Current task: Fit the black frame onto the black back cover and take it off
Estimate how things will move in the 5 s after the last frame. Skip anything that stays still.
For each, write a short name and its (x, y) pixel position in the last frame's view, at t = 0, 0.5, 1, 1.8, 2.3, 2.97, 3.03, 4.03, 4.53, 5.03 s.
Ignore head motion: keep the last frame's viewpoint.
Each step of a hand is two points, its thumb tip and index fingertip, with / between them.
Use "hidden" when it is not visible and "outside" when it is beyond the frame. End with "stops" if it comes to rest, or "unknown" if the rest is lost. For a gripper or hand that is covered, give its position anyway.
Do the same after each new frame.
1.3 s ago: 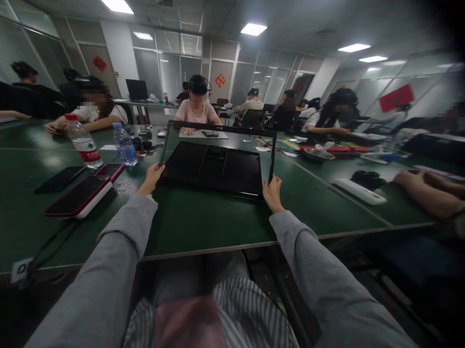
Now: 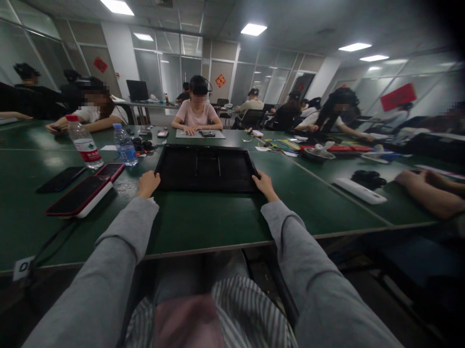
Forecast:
black rectangular monitor frame: (207, 168) (207, 168) (206, 166) (208, 170) (214, 168) (291, 166) (294, 167) (224, 149) (202, 154) (207, 157)
black monitor back cover: (208, 169) (208, 169) (208, 169) (208, 172) (214, 170) (291, 168) (294, 169) (298, 170) stops
left hand: (158, 174)/(156, 177) (159, 171)/(157, 174) (159, 171)/(158, 174) (159, 173)/(155, 175) (153, 168)/(152, 169) (152, 170)/(151, 170) (152, 170)/(151, 170) (154, 162)/(149, 161) (144, 155)/(149, 166) (139, 152)/(146, 165)
right hand: (251, 175)/(251, 171) (252, 173)/(254, 170) (251, 174)/(252, 170) (250, 176)/(250, 169) (257, 174)/(257, 167) (300, 187)/(321, 187) (303, 189)/(324, 188) (264, 165)/(273, 154) (265, 159)/(258, 160) (289, 165)/(287, 162)

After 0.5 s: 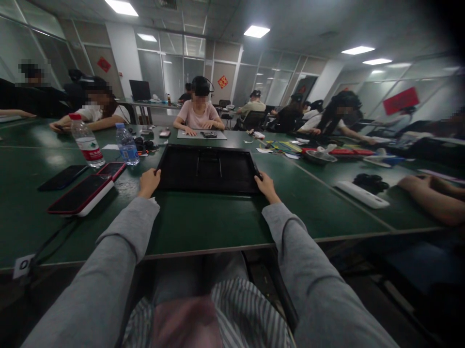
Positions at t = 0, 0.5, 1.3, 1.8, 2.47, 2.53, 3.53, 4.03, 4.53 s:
black rectangular monitor frame: (209, 168) (207, 167) (209, 170) (215, 169) (292, 167) (296, 168) (226, 149) (203, 154) (208, 157)
black monitor back cover: (209, 169) (209, 169) (209, 172) (215, 171) (292, 169) (296, 170) (300, 172) stops
left hand: (160, 171)/(158, 173) (160, 171)/(159, 173) (160, 172)/(156, 174) (154, 167)/(153, 169) (154, 169)/(152, 169) (154, 169)/(152, 169) (155, 161)/(150, 160) (145, 154)/(150, 165) (141, 151)/(147, 164)
right hand: (253, 174)/(255, 171) (252, 174)/(253, 171) (251, 177)/(251, 170) (258, 175)/(258, 168) (301, 188)/(322, 189) (304, 190)/(325, 190) (266, 166)/(275, 155) (267, 160)/(259, 161) (290, 166)/(288, 164)

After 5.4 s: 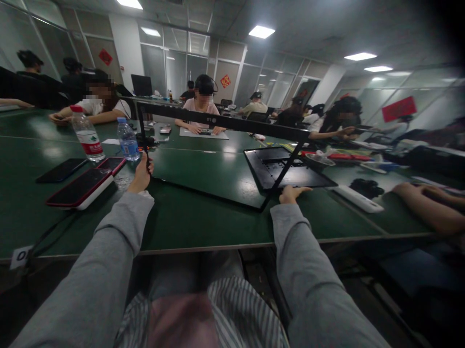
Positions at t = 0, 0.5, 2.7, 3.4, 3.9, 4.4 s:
black rectangular monitor frame: (214, 157) (217, 159) (213, 162) (210, 169) stops
black monitor back cover: (252, 169) (231, 167) (212, 170) stops
left hand: (146, 147)/(149, 160) (147, 147)/(150, 160) (162, 164)/(162, 165) (165, 169)/(161, 173) stops

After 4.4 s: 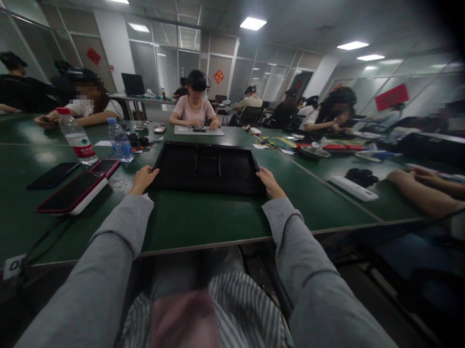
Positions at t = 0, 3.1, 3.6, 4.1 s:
black rectangular monitor frame: (207, 166) (205, 149) (202, 147) (200, 158)
black monitor back cover: (207, 168) (288, 165) stops
left hand: (158, 170)/(155, 171) (146, 158)/(145, 157) (148, 156)/(149, 160) (147, 160)/(147, 161)

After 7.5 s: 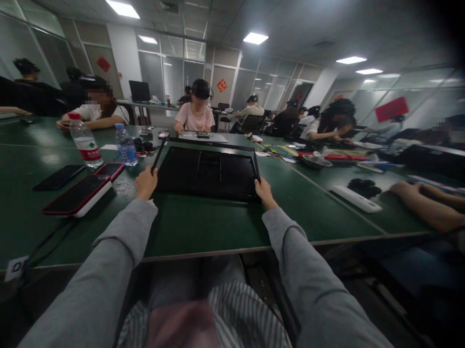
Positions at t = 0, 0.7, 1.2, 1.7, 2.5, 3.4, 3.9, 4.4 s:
black rectangular monitor frame: (207, 168) (207, 172) (210, 171) (209, 173) (210, 174) (266, 168) (293, 173) (290, 152)
black monitor back cover: (208, 173) (208, 173) (210, 172) (209, 174) (210, 175) (266, 170) (293, 174) (295, 175)
left hand: (156, 170)/(152, 169) (160, 173)/(156, 172) (160, 172)/(157, 172) (160, 172)/(157, 172) (161, 173)/(158, 174) (163, 174)/(160, 167) stops
right hand: (254, 178)/(252, 178) (255, 175)/(258, 171) (261, 169)/(262, 169) (253, 181)/(251, 174) unknown

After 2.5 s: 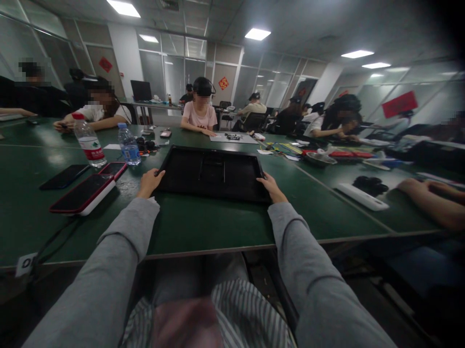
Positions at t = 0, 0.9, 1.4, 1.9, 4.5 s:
black rectangular monitor frame: (212, 173) (269, 166) (297, 171) (294, 150) (214, 159)
black monitor back cover: (212, 174) (269, 168) (297, 172) (299, 173) (216, 172)
left hand: (164, 172)/(160, 173) (166, 173)/(162, 166) (165, 173)/(164, 169) (162, 173)/(163, 169) (148, 149)/(152, 163)

